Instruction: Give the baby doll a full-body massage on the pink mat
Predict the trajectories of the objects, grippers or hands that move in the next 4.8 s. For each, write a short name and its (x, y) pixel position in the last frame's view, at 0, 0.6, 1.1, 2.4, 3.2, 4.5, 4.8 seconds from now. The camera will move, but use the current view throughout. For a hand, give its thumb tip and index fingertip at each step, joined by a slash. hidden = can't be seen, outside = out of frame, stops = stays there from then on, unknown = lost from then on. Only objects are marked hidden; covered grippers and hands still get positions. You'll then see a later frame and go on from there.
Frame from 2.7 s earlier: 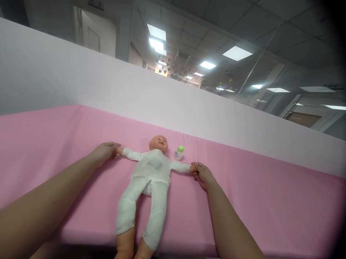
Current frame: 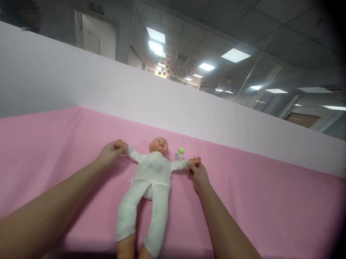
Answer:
left hand: (130, 147)/(127, 148) (137, 155)/(137, 151) (133, 152)/(131, 148) (143, 161)/(145, 156) unknown
right hand: (189, 161)/(190, 160) (180, 164)/(183, 155) (185, 163)/(191, 155) (177, 167)/(179, 155) (190, 163)/(194, 161) (190, 159)/(194, 156) (175, 167)/(173, 159)

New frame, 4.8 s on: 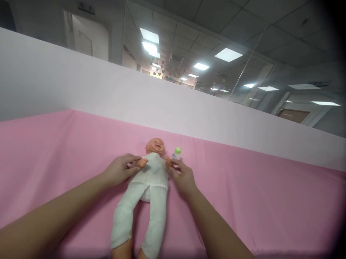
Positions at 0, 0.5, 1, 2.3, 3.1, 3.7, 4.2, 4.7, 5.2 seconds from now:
left hand: (140, 166)/(142, 158) (136, 159)/(137, 154) (126, 153)/(125, 151) unknown
right hand: (172, 168)/(170, 160) (173, 165)/(175, 155) (185, 163)/(192, 157) (186, 160)/(191, 158) (182, 161)/(188, 153) (188, 164)/(194, 161) (174, 164)/(175, 153) (169, 168)/(170, 158) (184, 162)/(188, 161)

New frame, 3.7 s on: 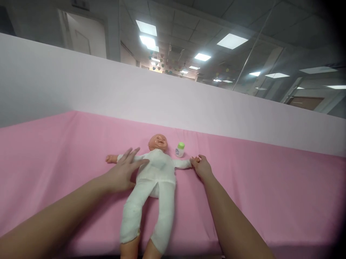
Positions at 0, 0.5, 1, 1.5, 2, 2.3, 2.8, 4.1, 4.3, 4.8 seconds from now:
left hand: (136, 183)/(145, 161) (147, 176)/(149, 157) (146, 170)/(153, 160) (149, 207)/(157, 201) (142, 169)/(149, 161) (142, 172)/(149, 165) (140, 211)/(150, 205) (142, 193)/(146, 187) (139, 173)/(142, 170) (139, 177)/(143, 173)
right hand: (191, 159)/(198, 155) (177, 160)/(178, 148) (172, 163)/(173, 154) (187, 156)/(192, 155) (169, 165)/(165, 156) (173, 162)/(173, 152) (190, 157)/(194, 155) (188, 156)/(195, 153) (178, 158)/(179, 150) (179, 157)/(179, 151)

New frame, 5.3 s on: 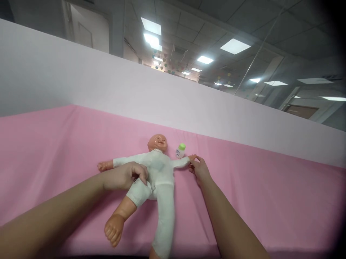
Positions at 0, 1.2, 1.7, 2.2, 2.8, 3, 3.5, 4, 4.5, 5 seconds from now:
baby doll in white clothes: (157, 171) (157, 170) (157, 171) (158, 171) (158, 171) (156, 171) (156, 169) (155, 170) (152, 171) (150, 169)
left hand: (143, 192)/(146, 188) (145, 195)/(148, 190) (147, 165)/(146, 163) (144, 173)/(145, 172) (142, 175)/(145, 173) (144, 168)/(140, 169) (144, 181)/(144, 179) (139, 215)/(148, 199) (146, 170)/(135, 174) (143, 166)/(138, 153)
right hand: (191, 159)/(196, 155) (191, 161)/(189, 161) (174, 163)/(173, 152) (178, 159)/(178, 151) (187, 157)/(193, 152) (173, 164)/(171, 156) (171, 166)/(174, 152) (191, 157)/(204, 152) (157, 180)/(155, 167) (160, 202)/(143, 185)

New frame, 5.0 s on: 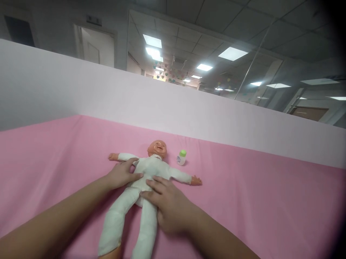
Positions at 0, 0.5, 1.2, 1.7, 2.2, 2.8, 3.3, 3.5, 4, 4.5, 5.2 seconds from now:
left hand: (143, 173)/(138, 160) (143, 173)/(139, 155) (144, 174)/(149, 165) (143, 176)/(139, 159) (144, 176)/(152, 171) (141, 172)/(132, 153) (143, 175)/(145, 177) (142, 174)/(145, 175) (141, 172)/(133, 154) (142, 174)/(149, 170) (140, 174)/(132, 155)
right hand: (159, 211)/(142, 193) (136, 241)/(131, 233) (159, 192)/(156, 178) (136, 258)/(146, 248) (162, 183)/(158, 174) outside/(154, 243) (159, 188)/(155, 179) (160, 187)/(155, 179) outside/(146, 250) (161, 183)/(156, 173) outside/(142, 240)

